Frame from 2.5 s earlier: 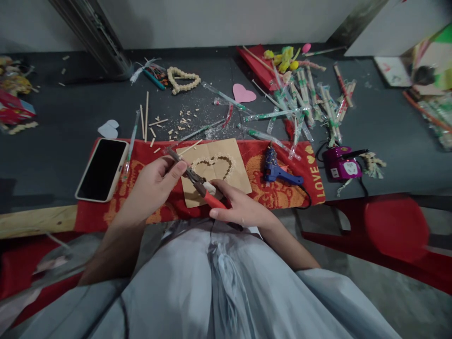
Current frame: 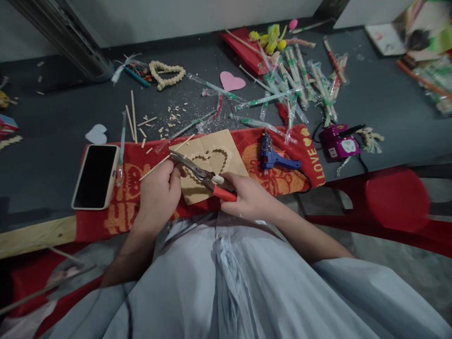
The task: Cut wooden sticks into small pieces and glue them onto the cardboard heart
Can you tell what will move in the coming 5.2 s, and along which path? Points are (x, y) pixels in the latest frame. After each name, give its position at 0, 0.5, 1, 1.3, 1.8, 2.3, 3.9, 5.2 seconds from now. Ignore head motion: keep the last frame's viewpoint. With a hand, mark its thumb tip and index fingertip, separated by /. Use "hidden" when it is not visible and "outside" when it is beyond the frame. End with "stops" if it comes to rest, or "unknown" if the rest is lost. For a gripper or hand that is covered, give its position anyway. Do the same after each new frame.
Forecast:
thin wooden stick: (176, 164) (176, 168) (176, 167) (173, 170) (176, 169) (177, 172) (157, 204) (170, 170)
left hand: (177, 171)/(181, 176) (177, 174)/(172, 188) (178, 173)/(177, 185) (181, 173)/(187, 181) (183, 170)/(185, 185) (181, 174)/(181, 186) (179, 174)/(179, 181) (174, 171)/(176, 182)

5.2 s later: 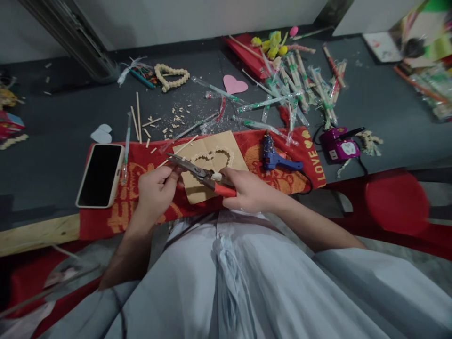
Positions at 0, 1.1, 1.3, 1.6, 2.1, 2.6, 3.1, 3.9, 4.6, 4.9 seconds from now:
red-handled metal snips: (209, 182) (209, 180) (208, 179) (211, 182) (213, 183) (211, 184) (214, 179) (221, 180) (207, 179) (210, 177)
thin wooden stick: (174, 169) (176, 169) (172, 170) (168, 176) (164, 210) (163, 212) (178, 169) (176, 166) (175, 164) (175, 162)
left hand: (179, 170)/(180, 181) (184, 167)/(185, 180) (179, 167)/(181, 178) (180, 169)/(185, 172) (181, 175)/(187, 182) (184, 173)/(185, 181) (182, 171)/(183, 177) unknown
right hand: (224, 199)/(223, 189) (224, 195)/(225, 183) (224, 194)/(220, 178) (228, 197)/(217, 169) (232, 200)/(219, 172) (227, 200)/(222, 181) (228, 197)/(223, 184) (229, 198)/(223, 190) (218, 194)/(220, 184) (218, 193)/(221, 185)

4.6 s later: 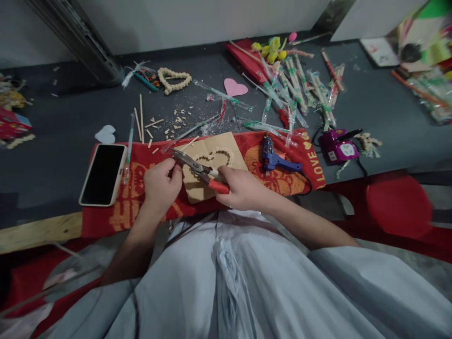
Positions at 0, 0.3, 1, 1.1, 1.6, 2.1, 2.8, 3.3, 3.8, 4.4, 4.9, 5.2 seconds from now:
red-handled metal snips: (208, 178) (210, 177) (209, 173) (209, 173) (206, 175) (210, 176) (209, 177) (218, 161) (211, 162) (214, 168) (211, 181) (211, 184)
thin wooden stick: (176, 163) (177, 161) (171, 163) (170, 164) (166, 166) (166, 194) (170, 167) (176, 157) (184, 170) (188, 189) (176, 188) (178, 164)
left hand: (179, 166)/(175, 178) (180, 164)/(179, 175) (179, 161)/(178, 172) (178, 161)/(179, 169) (177, 160)/(179, 166) (182, 165)/(181, 174) (183, 163)/(184, 172) (178, 159)/(184, 164) (197, 163)/(195, 178) (211, 166)/(204, 177) (183, 161)/(190, 163) (183, 164)/(194, 163)
right hand: (218, 193)/(220, 183) (218, 192)/(221, 185) (220, 189)/(220, 178) (222, 189)/(217, 174) (220, 187)/(217, 174) (226, 191)/(214, 168) (223, 189)/(222, 176) (224, 176)/(225, 174) (214, 177)/(218, 170) (222, 172)/(215, 175) (220, 185)/(219, 184) (222, 190)/(221, 184)

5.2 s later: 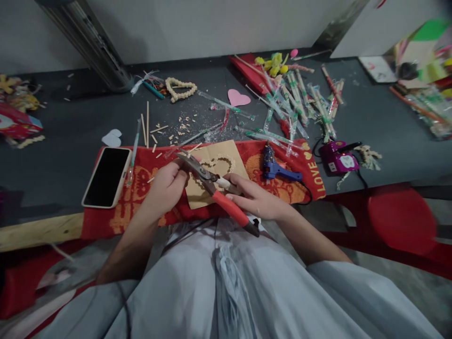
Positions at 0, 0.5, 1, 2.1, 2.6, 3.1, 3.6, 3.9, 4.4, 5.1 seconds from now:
red-handled metal snips: (213, 190) (212, 188) (213, 188) (215, 184) (219, 183) (217, 185) (215, 187) (219, 188) (217, 189) (217, 183)
left hand: (186, 170)/(197, 169) (188, 169)/(197, 169) (189, 168)/(195, 174) (202, 172)/(200, 174) (186, 169)/(189, 179) (186, 171)/(188, 181) (186, 173)/(186, 183) (189, 173)/(190, 181) (192, 175)/(190, 182) (183, 173)/(188, 181)
right hand: (223, 197)/(223, 191) (224, 193)/(227, 194) (225, 194)/(223, 192) (229, 203)/(226, 188) (230, 202)/(229, 190) (230, 204)/(223, 188) (229, 204)/(227, 192) (232, 205)/(224, 186) (231, 206)/(226, 190) (232, 201)/(225, 181)

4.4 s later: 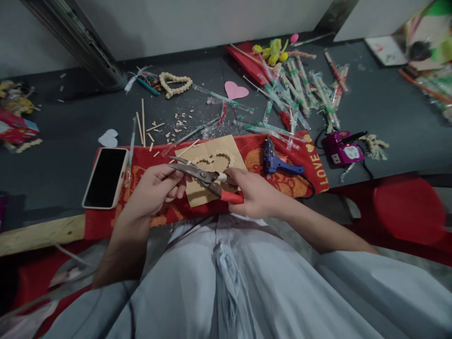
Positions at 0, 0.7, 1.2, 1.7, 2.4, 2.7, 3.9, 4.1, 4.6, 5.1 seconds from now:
red-handled metal snips: (215, 186) (215, 180) (220, 183) (218, 183) (221, 186) (220, 186) (221, 177) (221, 178) (215, 177) (205, 163)
thin wooden stick: (174, 173) (179, 168) (174, 180) (178, 173) (173, 184) (174, 180) (183, 168) (178, 170) (172, 193) (169, 155)
left hand: (189, 174)/(187, 181) (179, 172)/(185, 180) (189, 174)/(195, 178) (189, 170)/(194, 176) (189, 178)/(197, 186) (189, 177)/(193, 188) (191, 167)/(195, 175) (191, 165)/(195, 174) (191, 164)/(191, 172) (173, 157)/(172, 169)
right hand: (229, 204)/(225, 187) (230, 198)/(223, 179) (238, 201)/(226, 176) (233, 198)/(232, 185) (238, 203)/(225, 174) (237, 201)/(228, 180) (240, 196)/(230, 182) (239, 196)/(223, 169) (230, 194)/(225, 177) (217, 182)/(215, 172)

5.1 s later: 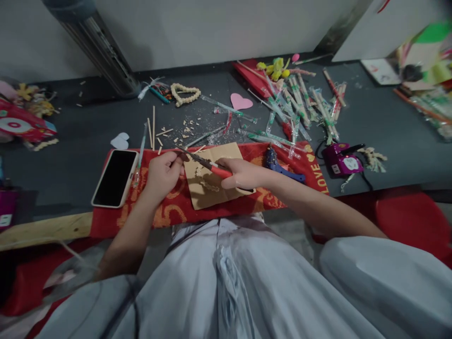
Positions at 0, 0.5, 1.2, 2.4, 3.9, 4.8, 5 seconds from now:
red-handled metal snips: (212, 167) (202, 161) (201, 162) (207, 165) (208, 167) (206, 175) (206, 175)
thin wooden stick: (178, 158) (165, 154) (163, 163) (175, 159) (165, 187) (170, 193) (169, 193)
left hand: (182, 160)/(180, 171) (176, 153)/(173, 167) (176, 156)/(176, 165) (179, 161)/(175, 174) (181, 166)/(177, 178) (187, 161)/(182, 172) (187, 161)/(181, 171)
right hand: (223, 185)/(221, 176) (216, 179)/(213, 169) (220, 177)/(210, 156) (218, 182)/(219, 170) (227, 182)/(212, 151) (217, 181)/(223, 176) (215, 183)/(223, 176)

